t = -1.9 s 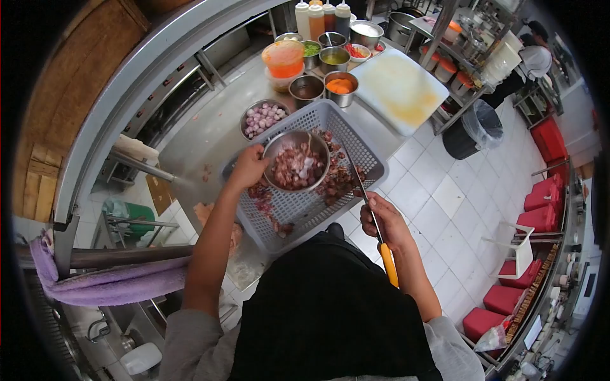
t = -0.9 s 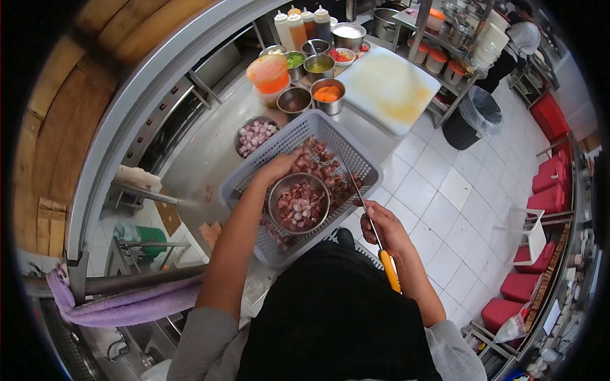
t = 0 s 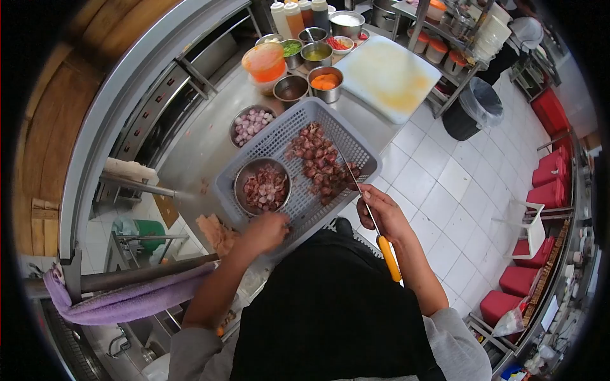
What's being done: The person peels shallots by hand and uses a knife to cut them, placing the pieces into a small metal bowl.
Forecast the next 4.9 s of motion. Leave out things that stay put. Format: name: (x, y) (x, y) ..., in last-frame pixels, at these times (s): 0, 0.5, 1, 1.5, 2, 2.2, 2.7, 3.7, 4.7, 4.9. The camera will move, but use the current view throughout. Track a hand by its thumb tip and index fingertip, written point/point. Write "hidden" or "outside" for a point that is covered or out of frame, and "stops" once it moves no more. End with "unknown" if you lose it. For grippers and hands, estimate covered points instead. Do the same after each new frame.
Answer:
knife with yellow handle: (373, 219) (380, 219) (382, 223) (364, 223) (295, 233) (288, 237) (295, 230) (296, 230) (290, 234) (288, 234)
small metal bowl of shallot skins: (263, 187) (263, 187) (263, 187) (275, 200) (283, 205) stops
left hand: (279, 225)/(280, 217) (301, 221)/(308, 215) (328, 196)/(331, 186) (286, 218)/(284, 211) (265, 217)/(265, 205) (264, 222)/(262, 210) (269, 219)/(267, 204) (272, 216)/(273, 199) (270, 227)/(268, 213) (274, 228)/(272, 215)
right hand: (365, 194)/(353, 187) (375, 193)/(361, 188) (380, 199)/(364, 194) (357, 199)/(344, 195) (292, 241)/(285, 212) (286, 246)/(279, 214) (292, 237)/(284, 206) (293, 232)/(282, 208) (287, 243)/(283, 216) (285, 243)/(284, 219)

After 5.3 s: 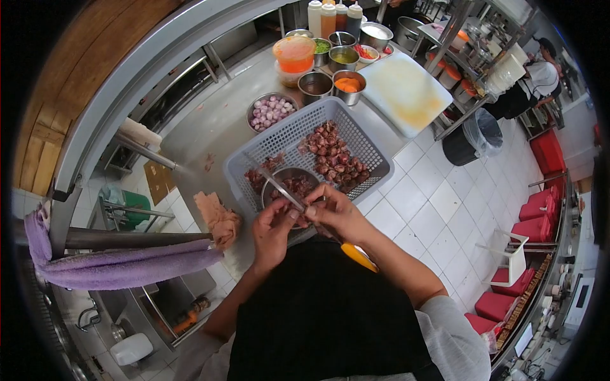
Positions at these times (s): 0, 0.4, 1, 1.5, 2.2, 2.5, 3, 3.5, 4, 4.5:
small red shallot: (295, 210) (293, 203) (273, 214) (287, 206) (292, 205) (295, 204) (289, 197) (280, 195) (282, 203) (283, 211)
left hand: (294, 212)/(294, 200) (285, 204)/(289, 193) (274, 199)/(277, 185) (280, 200)/(281, 190) (282, 206)/(281, 194) (288, 203)/(288, 190) (287, 201)/(285, 187) (273, 202)/(277, 188) (273, 208)/(276, 195) (279, 216)/(280, 199)
right hand: (310, 210)/(311, 202) (309, 200)/(307, 200) (312, 193)/(311, 192) (308, 210)/(302, 189) (298, 223)/(296, 198) (308, 206)/(307, 198) (311, 191)/(307, 190) (311, 208)/(305, 197) (301, 228)/(292, 200) (307, 222)/(296, 200)

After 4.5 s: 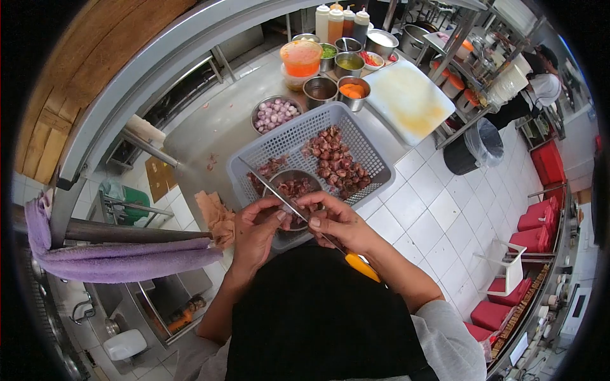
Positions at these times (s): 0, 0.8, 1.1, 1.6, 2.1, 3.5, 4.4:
knife with yellow handle: (309, 222) (319, 218) (311, 223) (316, 222) (309, 223) (326, 223) (400, 235)
small red shallot: (285, 212) (287, 203) (288, 207) (287, 207) (287, 209) (248, 183) hidden
left hand: (281, 217)/(282, 201) (281, 208)/(281, 194) (280, 207)/(283, 193) (284, 209)/(284, 196) (281, 208)/(282, 195) (244, 181)/(244, 176) (310, 143)/(312, 141)
right hand: (309, 224)/(299, 202) (317, 211)/(301, 194) (311, 219)/(297, 196) (312, 215)/(296, 200) (310, 219)/(296, 198) (317, 210)/(307, 194) (405, 221)/(395, 210)

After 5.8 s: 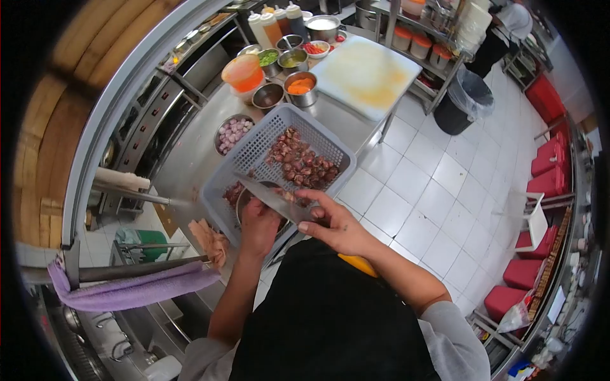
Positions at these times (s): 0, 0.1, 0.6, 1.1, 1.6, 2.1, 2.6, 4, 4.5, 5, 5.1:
knife with yellow handle: (305, 217) (293, 223) (278, 213) (271, 212) (297, 181) (247, 229) (237, 239) (280, 232) (248, 233) (243, 231) (241, 230)
small red shallot: (285, 197) (279, 204) (255, 208) (261, 217) (247, 205) (239, 226) hidden (235, 214) (236, 221) (239, 227) (240, 228)
left hand: (277, 204)/(277, 189) (270, 213)/(269, 197) (245, 213)/(248, 202) (261, 218)/(264, 213) (243, 208)/(254, 200) (233, 217)/(238, 205) (225, 225)/(227, 214) (244, 216)/(236, 208) (237, 218)/(237, 208) (238, 222)/(237, 213) (239, 224)/(239, 215)
right hand: (303, 228)/(298, 195) (291, 234)/(288, 200) (267, 227)/(266, 198) (267, 225)/(269, 204) (286, 188)/(299, 163) (239, 242)/(243, 207) (234, 254)/(235, 219) (264, 219)/(270, 213) (241, 239)/(241, 212) (240, 240)/(242, 218) (239, 237)/(244, 219)

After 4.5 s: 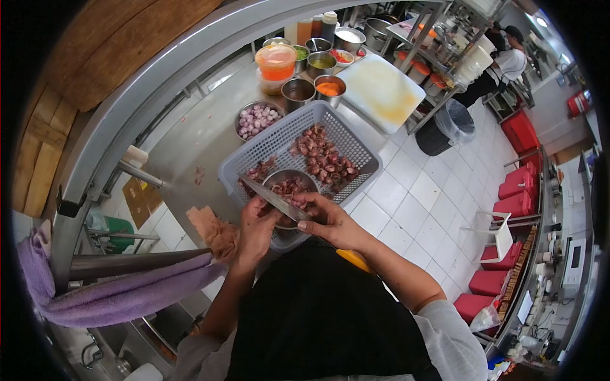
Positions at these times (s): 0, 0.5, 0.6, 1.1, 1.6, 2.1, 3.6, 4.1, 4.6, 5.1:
knife with yellow handle: (305, 219) (300, 217) (300, 216) (317, 221) (323, 226) (302, 223) (314, 227) (315, 225) (314, 220) (309, 221)
small red shallot: (277, 209) (285, 214) (287, 215) (293, 207) (281, 204) (290, 209) (287, 209) (287, 207) (284, 203) (284, 209)
right hand: (300, 225)/(295, 198) (297, 227)/(299, 204) (299, 223)/(301, 205) (309, 206)/(307, 204) (312, 212)/(305, 200) (302, 232)/(296, 204) (311, 224)/(296, 199) (314, 221)/(299, 202) (312, 219)/(302, 188) (309, 223)/(296, 201)

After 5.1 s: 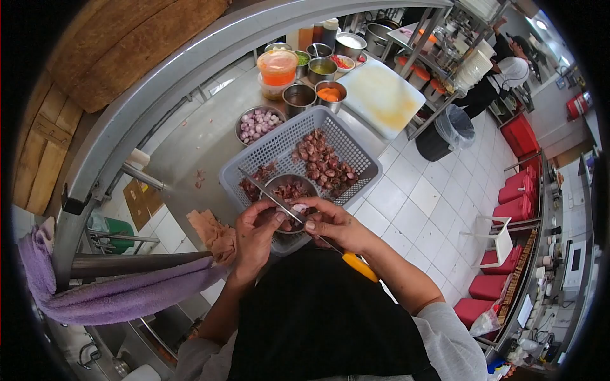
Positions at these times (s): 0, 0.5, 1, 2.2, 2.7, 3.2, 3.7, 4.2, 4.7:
knife with yellow handle: (308, 225) (318, 224) (322, 227) (394, 242) (400, 249) (391, 244) (335, 217) (320, 211) (326, 218)
small red shallot: (283, 213) (286, 207) (245, 195) hidden hidden hidden hidden hidden hidden
small red shallot: hidden hidden hidden hidden hidden (354, 171) (333, 186) (302, 208) (283, 203)
left hand: (281, 214)/(280, 201) (280, 212)/(281, 198) (246, 197)/(245, 189) (328, 166)/(331, 159) (346, 175)/(351, 170) (355, 175)/(355, 174) (316, 201)/(315, 188) (307, 202)/(304, 192) (281, 207)/(280, 194)
right hand: (308, 228)/(295, 206) (316, 216)/(301, 202) (308, 215)/(305, 196) (396, 229)/(388, 219) (402, 233)/(394, 223) (394, 230)/(386, 219) (333, 228)/(335, 196) (319, 223)/(319, 195) (320, 202)/(314, 200)

